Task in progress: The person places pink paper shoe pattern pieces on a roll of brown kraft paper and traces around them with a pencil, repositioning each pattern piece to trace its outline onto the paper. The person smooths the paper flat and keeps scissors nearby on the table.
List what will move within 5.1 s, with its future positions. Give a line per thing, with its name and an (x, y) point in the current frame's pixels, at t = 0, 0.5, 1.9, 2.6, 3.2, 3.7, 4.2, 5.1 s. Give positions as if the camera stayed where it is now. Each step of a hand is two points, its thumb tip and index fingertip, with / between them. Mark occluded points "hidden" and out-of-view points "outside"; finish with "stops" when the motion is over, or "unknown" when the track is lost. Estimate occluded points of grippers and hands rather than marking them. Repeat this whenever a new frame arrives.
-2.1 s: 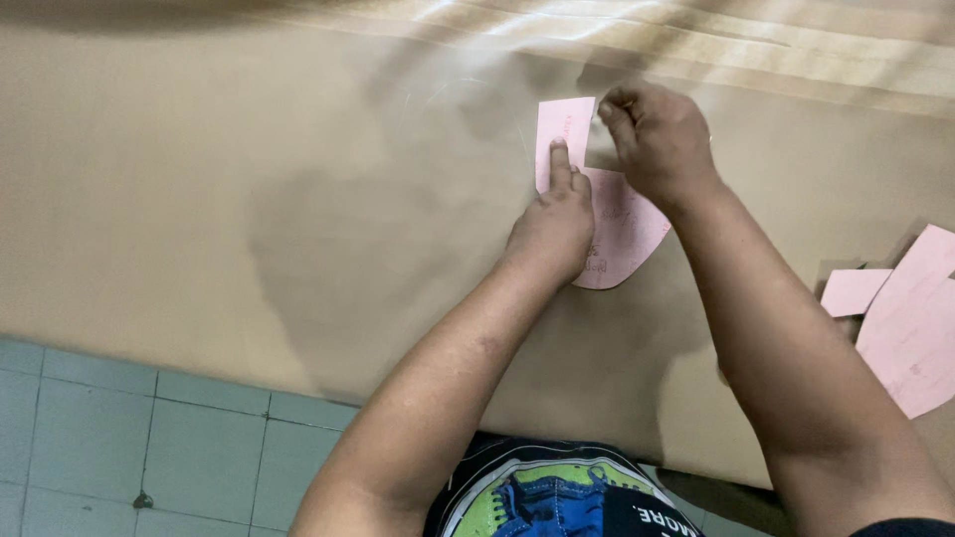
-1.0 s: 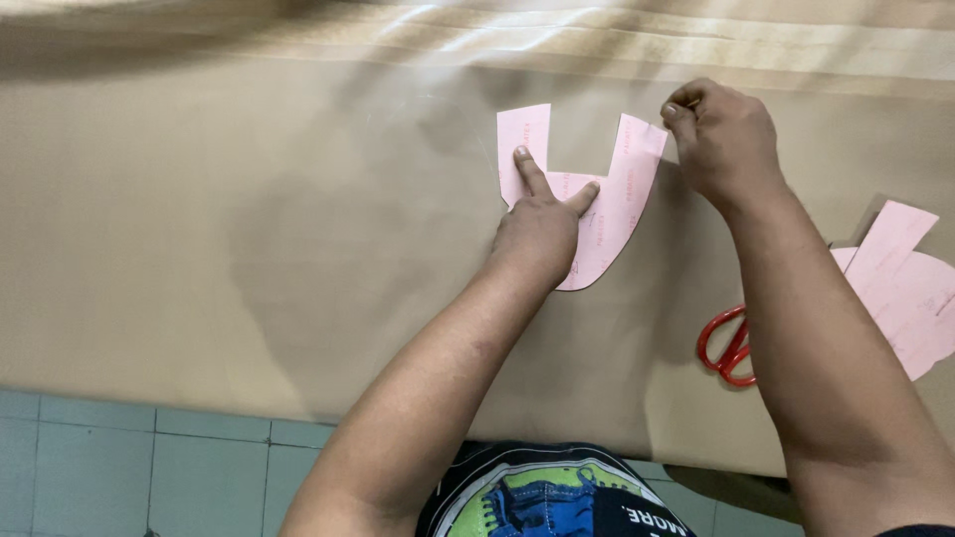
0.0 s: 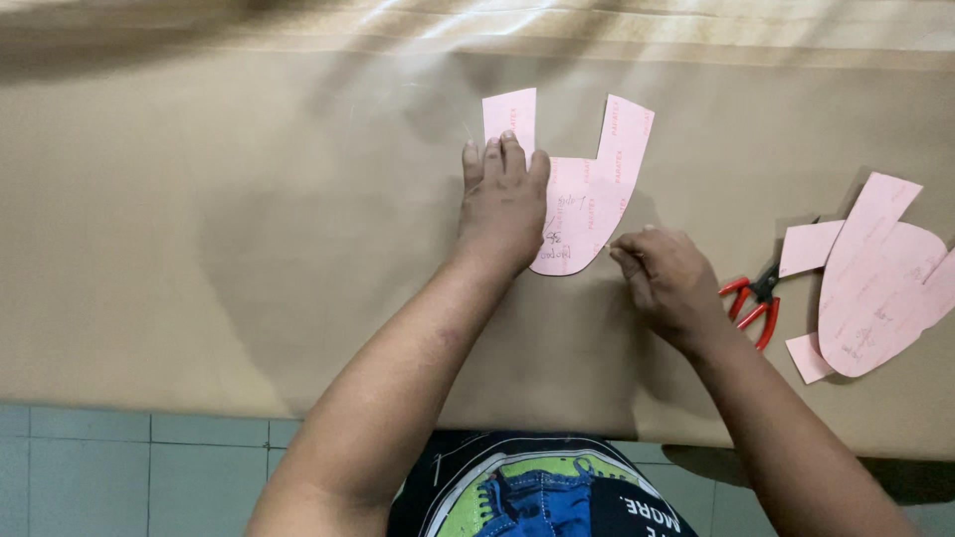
pink U-shaped paper shoe pattern: (563, 191) (563, 191) (565, 173) (564, 176) (560, 190) (580, 199) (644, 152) (692, 166)
thin tracing pencil: (612, 246) (515, 243) hidden hidden hidden (749, 115) hidden hidden
left hand: (529, 211)/(539, 151) (512, 211)/(515, 172) (454, 292)/(434, 249) (453, 292)/(430, 248) (509, 274)/(480, 216) (524, 280)/(502, 219) (555, 248)/(541, 194) (610, 266)/(606, 223)
right hand: (615, 253)/(622, 249) (523, 247)/(525, 240) (601, 200)/(613, 170) (600, 202)/(614, 169) (600, 185)/(620, 169) (687, 122)/(690, 107) (701, 278)/(717, 241) (752, 246)/(781, 215)

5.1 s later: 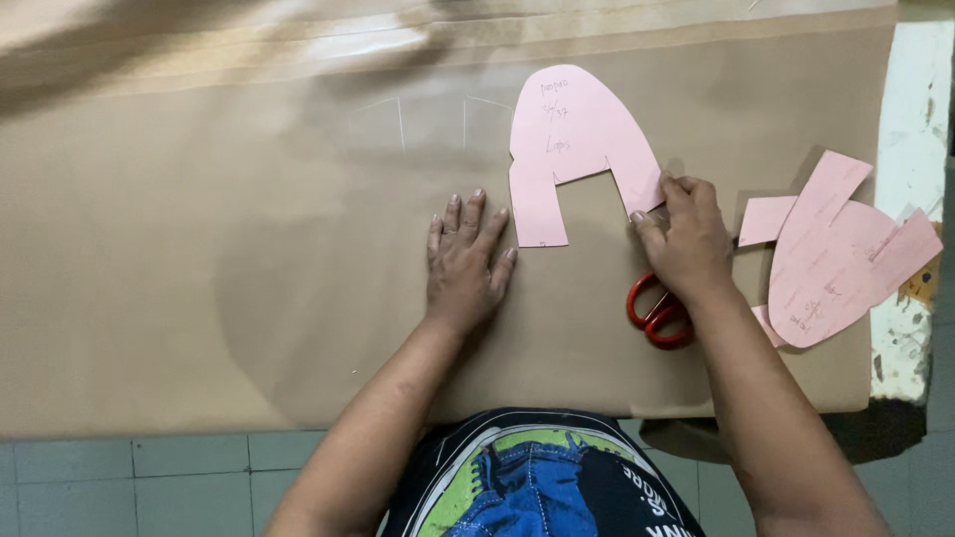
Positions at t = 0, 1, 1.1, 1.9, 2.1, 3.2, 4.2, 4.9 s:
pink U-shaped paper shoe pattern: (576, 149) (578, 175) stops
left hand: (510, 253)/(501, 212) (496, 256)/(498, 235) (495, 257)/(496, 235) (500, 251)/(502, 228) (500, 249)/(504, 226) (498, 249)/(503, 227) (498, 251)/(503, 228) (503, 257)/(515, 230)
right hand: (642, 220)/(666, 187) (649, 242)/(652, 205) stops

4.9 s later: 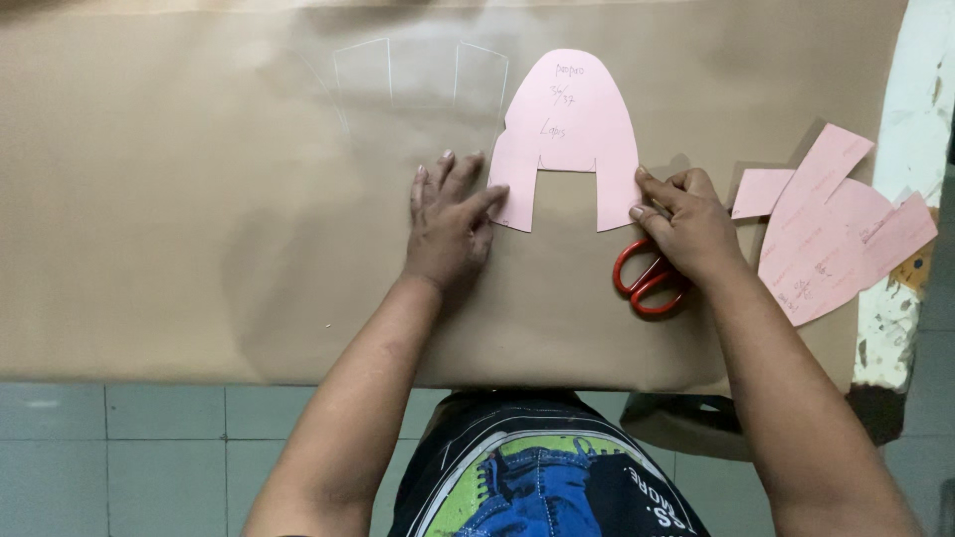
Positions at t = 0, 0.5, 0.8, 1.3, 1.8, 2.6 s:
thin tracing pencil: hidden hidden hidden (492, 191) (542, 152) (625, 87)
left hand: (483, 221)/(496, 193) (602, 219)/(603, 163) (601, 221)/(602, 164) (603, 216)/(603, 170) (595, 228)/(568, 177) (605, 224)/(603, 162)
right hand: (636, 212)/(640, 175) (633, 212)/(637, 184) (629, 142)/(622, 134) (484, 201)/(485, 196) (495, 136)/(500, 137) (628, 75)/(630, 76)

